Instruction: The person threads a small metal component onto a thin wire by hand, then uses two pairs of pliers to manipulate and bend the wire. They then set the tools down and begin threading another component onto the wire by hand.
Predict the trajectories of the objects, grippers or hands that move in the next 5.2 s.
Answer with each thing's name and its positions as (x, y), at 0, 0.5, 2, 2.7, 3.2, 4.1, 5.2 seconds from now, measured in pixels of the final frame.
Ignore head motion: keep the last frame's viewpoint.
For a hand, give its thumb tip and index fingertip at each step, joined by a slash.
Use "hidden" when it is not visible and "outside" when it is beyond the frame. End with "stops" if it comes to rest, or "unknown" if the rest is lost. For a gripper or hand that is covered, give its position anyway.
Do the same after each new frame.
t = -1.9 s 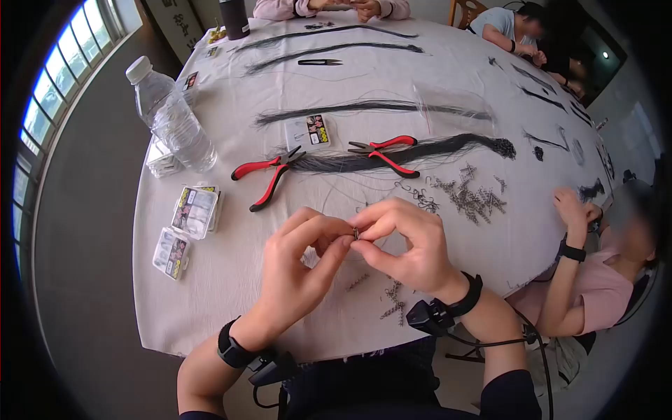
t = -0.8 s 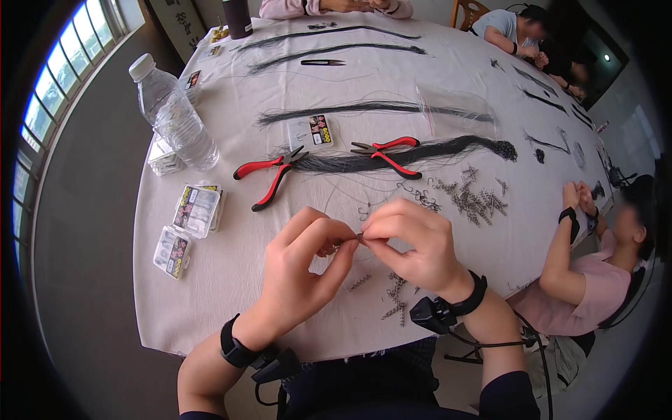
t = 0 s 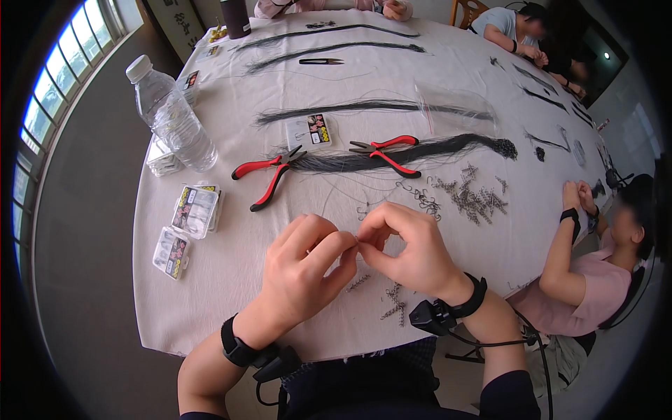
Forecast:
small metal spring with swivel: (335, 249) (335, 250) (350, 234) (347, 240) (353, 237) stops
left hand: (343, 249)/(348, 243) (343, 247)/(345, 241) (344, 233)/(343, 237) (341, 233)/(342, 238) (347, 244)/(341, 241) stops
right hand: (363, 244)/(366, 236) (363, 242)/(359, 234) (366, 235)/(352, 233) (364, 250)/(369, 246) (369, 238)/(370, 236) (366, 241)/(375, 222) (373, 222)/(357, 239)

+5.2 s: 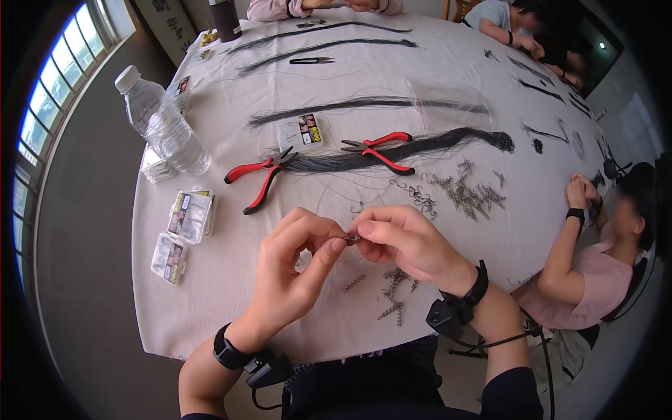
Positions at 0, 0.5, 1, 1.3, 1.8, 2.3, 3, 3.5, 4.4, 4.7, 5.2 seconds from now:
small metal spring with swivel: (349, 239) (352, 245) (349, 239) (353, 238) (352, 244) (347, 240) (341, 242) (358, 252) (356, 244) (349, 239) (332, 227)
thin wire with hook: (355, 238) (358, 243) (364, 226) (366, 225) (359, 234) (363, 229) (362, 231) (362, 237) (384, 210) (385, 212) (359, 235)
left hand: (340, 243)/(340, 238) (342, 244)/(345, 238) (341, 242)/(339, 240) (343, 246)/(347, 238) (347, 250)/(350, 243) (338, 241)/(344, 239) (328, 234)/(338, 232) (351, 252)/(356, 249) (353, 254)/(355, 239) (348, 250)/(348, 237) (334, 236)/(331, 228)
right hand: (364, 223)/(349, 240) (360, 231)/(353, 243) (369, 218)/(362, 224) (373, 214)/(365, 217) (365, 232)/(360, 231) (368, 227)/(366, 225) (367, 231)/(367, 229) (365, 236)/(366, 233) (389, 205)/(387, 206) (389, 209)/(387, 209) (369, 232)/(372, 230)

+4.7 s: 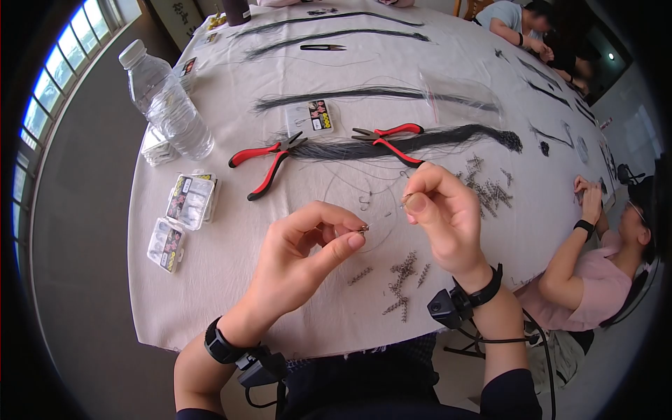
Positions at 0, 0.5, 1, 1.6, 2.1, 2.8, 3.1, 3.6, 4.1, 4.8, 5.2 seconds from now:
small metal spring with swivel: (362, 229) (346, 216) (348, 216) (341, 212) (331, 208) (356, 224) (355, 224) (355, 225) (357, 230) (360, 238) (336, 244)
thin wire with hook: (402, 203) (372, 226) (355, 221) hidden hidden hidden hidden hidden hidden hidden hidden
thin wire with hook: (365, 199) (365, 199) (365, 199) (365, 199) (365, 199) (365, 227) (365, 227) (365, 224) (363, 231) stops
left hand: (361, 241)/(361, 227) (349, 226)/(345, 217) (348, 223)/(338, 220) (339, 219)/(329, 205) (332, 217)/(323, 208) (352, 236)/(349, 225) (351, 236)/(349, 222) (351, 236)/(349, 223) (349, 237)/(354, 227) (353, 239)/(348, 236) (357, 246)/(351, 240)
right hand: (407, 199)/(404, 199) (383, 223)/(386, 221) (354, 240)/(367, 227) (383, 199)/(386, 192) (366, 184)/(378, 187) (368, 233)/(382, 208) (369, 233)/(381, 209) (371, 230)/(382, 206) (371, 229)/(368, 222) (366, 226)/(364, 224) (365, 230)/(360, 229)

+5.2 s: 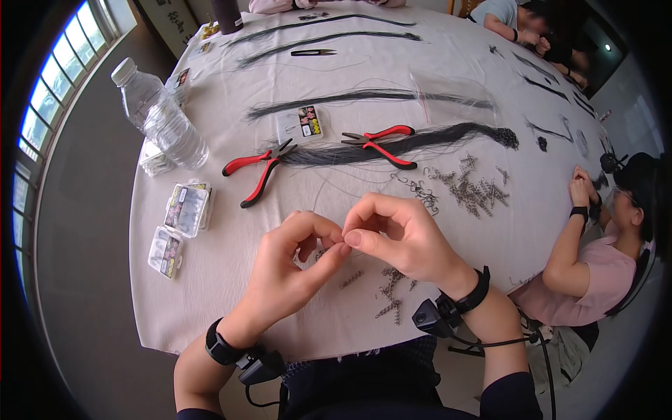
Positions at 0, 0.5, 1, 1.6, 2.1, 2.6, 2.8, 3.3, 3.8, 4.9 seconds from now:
small metal spring with swivel: (323, 249) (321, 249) (342, 234) (329, 227) (333, 230) (335, 232) (336, 232) (341, 231) (342, 235) hidden
thin wire with hook: (348, 237) (348, 235) (347, 233) (334, 238) (336, 238) (340, 239) (343, 230) (347, 230) (348, 232) (353, 235)
left hand: (344, 251)/(338, 245) (342, 247)/(340, 243) (342, 238)/(338, 238) (321, 226)/(319, 227) (328, 231)/(326, 232) (329, 233)/(327, 234) (326, 230)/(324, 231) (335, 236)/(332, 233) (336, 241)/(335, 233) (333, 250)/(342, 241)
right hand: (349, 236)/(345, 234) (356, 241)/(353, 235) (354, 233)/(359, 228) (341, 242)/(322, 245) (340, 240)/(325, 258) (348, 234)/(336, 242) (351, 228)/(348, 226) (353, 238)/(357, 234) (345, 244)/(360, 236) (352, 247)/(366, 241)

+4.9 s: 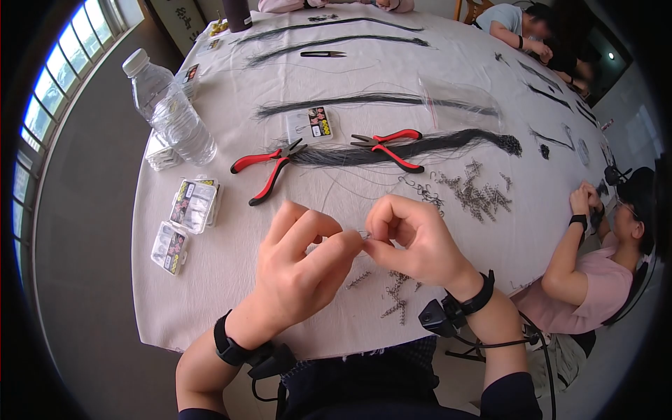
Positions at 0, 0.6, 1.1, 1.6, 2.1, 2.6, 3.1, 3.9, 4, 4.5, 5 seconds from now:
small metal spring with swivel: hidden (329, 245) (333, 250) (348, 226) (348, 229) (349, 229) (349, 228) (346, 228) (346, 227) (347, 230) (343, 225)
thin wire with hook: (364, 235) (361, 238) (365, 235) (355, 223) (353, 227) (355, 226) (357, 226) (354, 229) (354, 230) (351, 232) (355, 226)
left hand: (344, 249)/(355, 240) (343, 244)/(344, 235) (348, 248)/(349, 242) (340, 230)/(337, 228) (339, 231)/(338, 233) (340, 234)/(338, 233) (340, 228)/(340, 228) (339, 227)/(338, 225) (338, 227)/(337, 224) (338, 231)/(339, 229) (334, 226)/(331, 222)
right hand: (363, 247)/(376, 241) (366, 246)/(378, 233) (370, 234)/(378, 225) (369, 226)/(354, 218) (359, 234)/(345, 227) (368, 223)/(351, 225) (370, 221)/(359, 224) (368, 225)/(357, 228) (365, 227)/(353, 232) (358, 232)/(338, 233) (367, 228)/(360, 235)

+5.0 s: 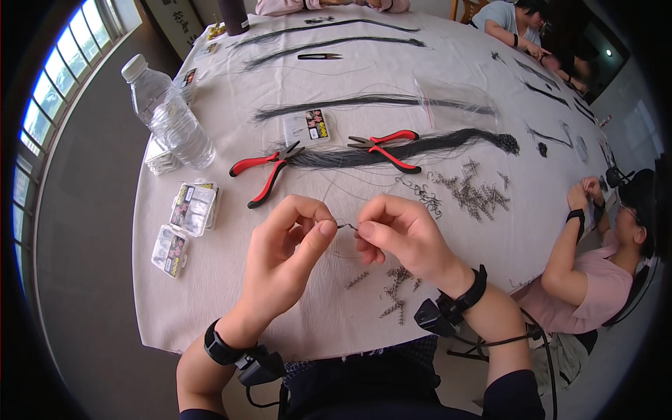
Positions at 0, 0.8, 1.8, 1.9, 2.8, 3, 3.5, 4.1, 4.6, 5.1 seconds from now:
small metal spring with swivel: (340, 226) (326, 247) (329, 246) (329, 246) (330, 253) (326, 249) (352, 236) (353, 233) (346, 239) (354, 245)
thin wire with hook: (352, 227) (358, 238) (360, 240) (360, 241) (357, 237) (358, 233) (358, 234) (359, 230) (351, 236) (358, 243)
left hand: (331, 227)/(328, 224) (341, 244)/(340, 236) (346, 245)/(346, 240) (346, 245)/(344, 239) (343, 248)/(344, 241) (342, 246)/(345, 237) (345, 240)/(342, 236) (344, 242)/(342, 237) (338, 244)/(336, 239) (340, 249)/(348, 237)
right hand: (363, 229)/(357, 236) (366, 243)/(375, 244) (358, 251)/(369, 239) (358, 254)/(369, 240) (362, 238)/(369, 230) (368, 230)/(359, 225) (369, 242)/(362, 230) (372, 232)/(370, 223) (365, 243)/(363, 231) (367, 247)/(369, 241)

